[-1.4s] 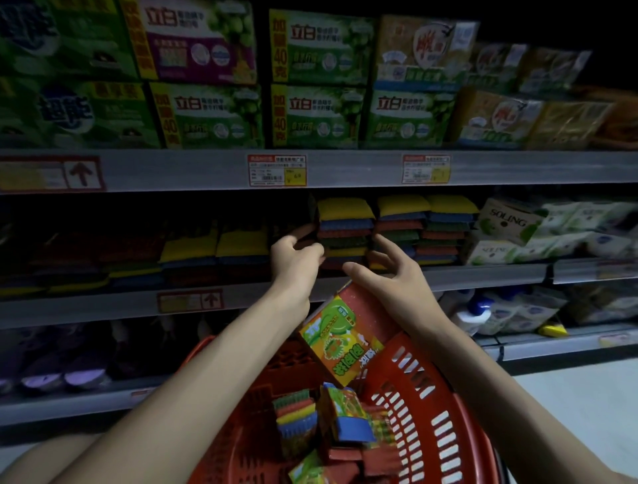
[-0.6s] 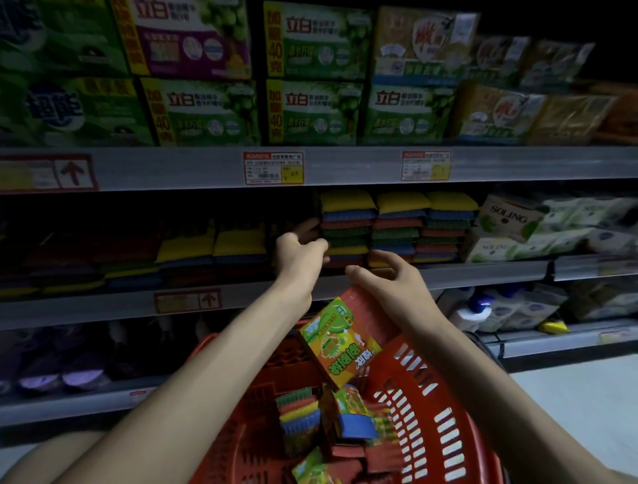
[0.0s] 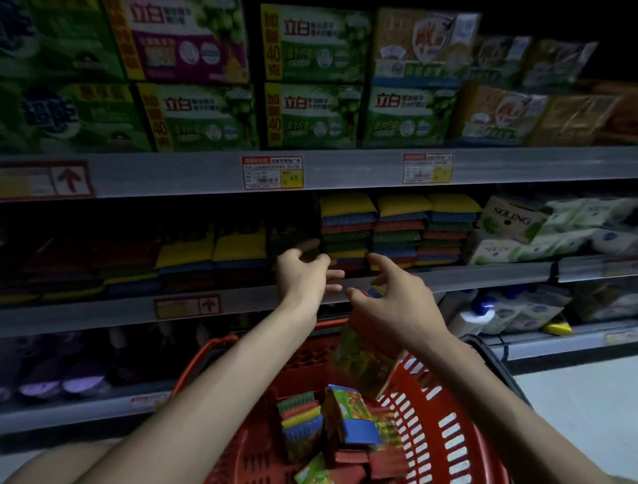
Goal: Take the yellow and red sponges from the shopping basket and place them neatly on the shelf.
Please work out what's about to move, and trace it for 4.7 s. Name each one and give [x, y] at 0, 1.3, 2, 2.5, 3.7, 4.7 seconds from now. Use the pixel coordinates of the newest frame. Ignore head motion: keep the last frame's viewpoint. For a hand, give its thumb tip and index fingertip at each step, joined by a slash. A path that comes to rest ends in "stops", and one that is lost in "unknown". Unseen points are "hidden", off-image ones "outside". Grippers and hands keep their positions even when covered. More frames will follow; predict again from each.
multicolour sponge pack with yellow and red faces: [367, 354] [364, 299] [350, 315] [343, 327] [331, 290] [274, 242]
left hand: [322, 256]/[310, 246] [326, 265]/[337, 292] [330, 334]/[317, 284] [335, 356]/[315, 290] [327, 311]/[327, 306] [255, 248]/[247, 257]
right hand: [349, 284]/[371, 243] [398, 246]/[400, 240] [384, 269]/[358, 259] [365, 288]/[362, 249] [352, 302]/[354, 283] [289, 301]/[299, 239]

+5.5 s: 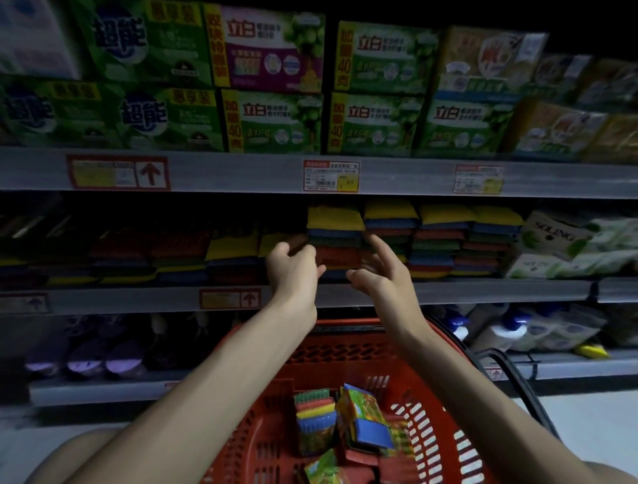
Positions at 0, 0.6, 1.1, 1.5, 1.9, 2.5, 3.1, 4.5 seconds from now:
left hand: [308, 250]/[293, 241] [328, 264]/[320, 263] [331, 264]/[325, 264] [327, 264]/[316, 261] [326, 261]/[315, 260] [324, 257]/[305, 261] [330, 254]/[319, 258] [327, 256]/[313, 262]
right hand: [348, 272]/[366, 230] [352, 268]/[364, 230] [363, 265]/[362, 237] [385, 252]/[385, 259] [383, 248]/[391, 257] [387, 255]/[391, 256] [388, 257]/[400, 260] [389, 257]/[393, 260]

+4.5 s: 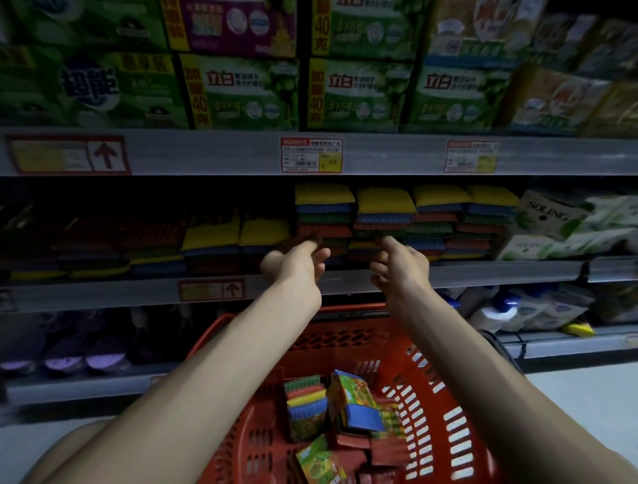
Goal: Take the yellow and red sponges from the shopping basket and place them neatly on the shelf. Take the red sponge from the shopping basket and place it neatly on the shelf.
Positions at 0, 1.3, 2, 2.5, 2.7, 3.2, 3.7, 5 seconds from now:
red-faced sponge pack: [328, 463] [328, 463] [328, 463] [328, 463] [328, 463] [305, 472] [307, 478] [257, 412]
red-faced sponge pack: [390, 437] [390, 437] [390, 437] [390, 437] [390, 437] [362, 452] [360, 452] [345, 408]
left hand: [312, 243]/[297, 250] [292, 415]/[292, 386] [213, 471]/[219, 428] [222, 459]/[227, 425] [259, 480]/[273, 444] outside/[276, 449] outside/[272, 450] [264, 402]/[247, 352]
right hand: [377, 243]/[381, 245] [370, 445]/[381, 418] [385, 483]/[394, 455] [375, 469]/[378, 448] [375, 449]/[365, 427] [361, 442]/[355, 401] [351, 461]/[350, 416] [327, 396]/[353, 350]

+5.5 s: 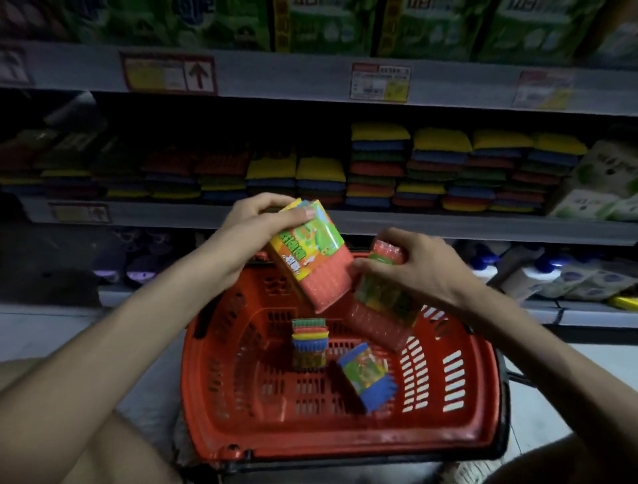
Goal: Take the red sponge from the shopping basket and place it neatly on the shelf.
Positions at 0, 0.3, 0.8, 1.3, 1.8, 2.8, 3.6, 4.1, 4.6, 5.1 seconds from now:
red-faced sponge pack: [311, 254] [307, 223] [309, 218] [314, 227] [310, 218] [285, 195] [294, 174] [305, 152] [317, 152] [319, 151]
red-faced sponge pack: [385, 297] [380, 324] [370, 311] [373, 320] [357, 319] [365, 284] [332, 295] [319, 267] [326, 250] [327, 253]
left hand: [315, 215]/[305, 207] [291, 181]/[293, 180] [289, 179]/[292, 179] [295, 189]/[298, 180] [313, 223]/[299, 184] [287, 184]/[256, 171] [287, 152]/[272, 175] [301, 164]/[289, 158] [286, 146]/[290, 161] [303, 179]/[291, 181]
right hand: [356, 260]/[372, 247] [349, 282]/[345, 237] [347, 233]/[334, 234] [349, 239]/[334, 239] [346, 233]/[333, 232] [375, 219]/[360, 220] [329, 210]/[326, 195] [337, 188]/[334, 172] [343, 181]/[345, 157] [338, 184]/[348, 158]

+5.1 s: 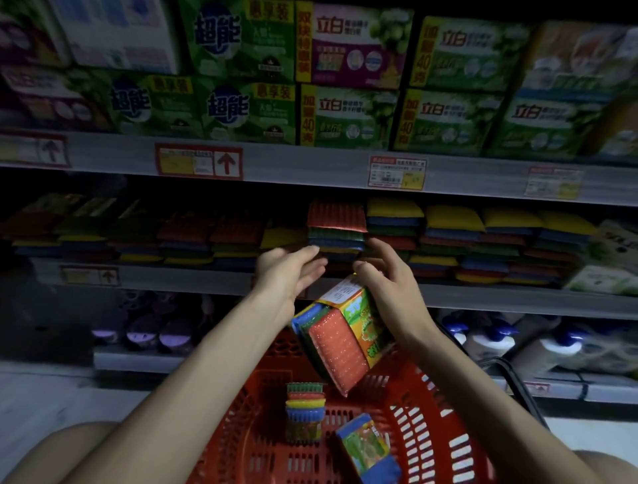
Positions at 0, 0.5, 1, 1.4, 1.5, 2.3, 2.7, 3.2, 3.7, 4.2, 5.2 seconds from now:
red-faced sponge pack: [344, 334] [344, 337] [344, 331] [346, 331] [344, 332] [355, 331] [372, 343] [337, 356] [315, 341] [268, 305] [263, 223]
left hand: [318, 252]/[307, 254] [311, 253]/[307, 251] [317, 250]/[302, 240] [318, 249]/[297, 234] [317, 249]/[294, 232] [324, 254]/[299, 241] [321, 265]/[304, 245] [320, 353]/[314, 305] [298, 339]/[296, 310] [225, 315]/[247, 297] [242, 219]/[243, 229]
right hand: [355, 263]/[363, 234] [358, 267]/[363, 237] [349, 263]/[363, 241] [352, 264]/[361, 243] [352, 265]/[360, 242] [365, 259]/[373, 237] [382, 265]/[380, 262] [384, 270]/[375, 267] [319, 337]/[325, 314] [261, 297]/[300, 254] [262, 280]/[282, 221]

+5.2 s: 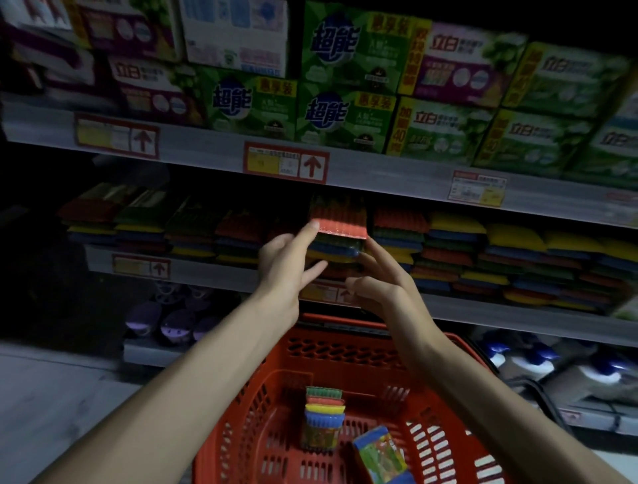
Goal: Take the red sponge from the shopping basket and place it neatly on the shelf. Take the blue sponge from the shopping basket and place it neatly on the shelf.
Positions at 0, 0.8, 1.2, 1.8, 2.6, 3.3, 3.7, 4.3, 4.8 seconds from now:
left hand: [318, 222]/[312, 232] [325, 255]/[320, 254] [328, 254]/[321, 254] [323, 250]/[302, 253] [324, 251]/[305, 252] [347, 291]/[348, 250] [342, 292]/[341, 250] [340, 292]/[340, 253] [357, 335]/[358, 289]
right hand: [347, 284]/[359, 227] [387, 265]/[380, 250] [396, 259]/[390, 266] [398, 258]/[396, 265] [397, 259]/[402, 267] [381, 280]/[385, 260] [377, 302]/[387, 259] [378, 303]/[387, 262] [387, 344]/[391, 289]

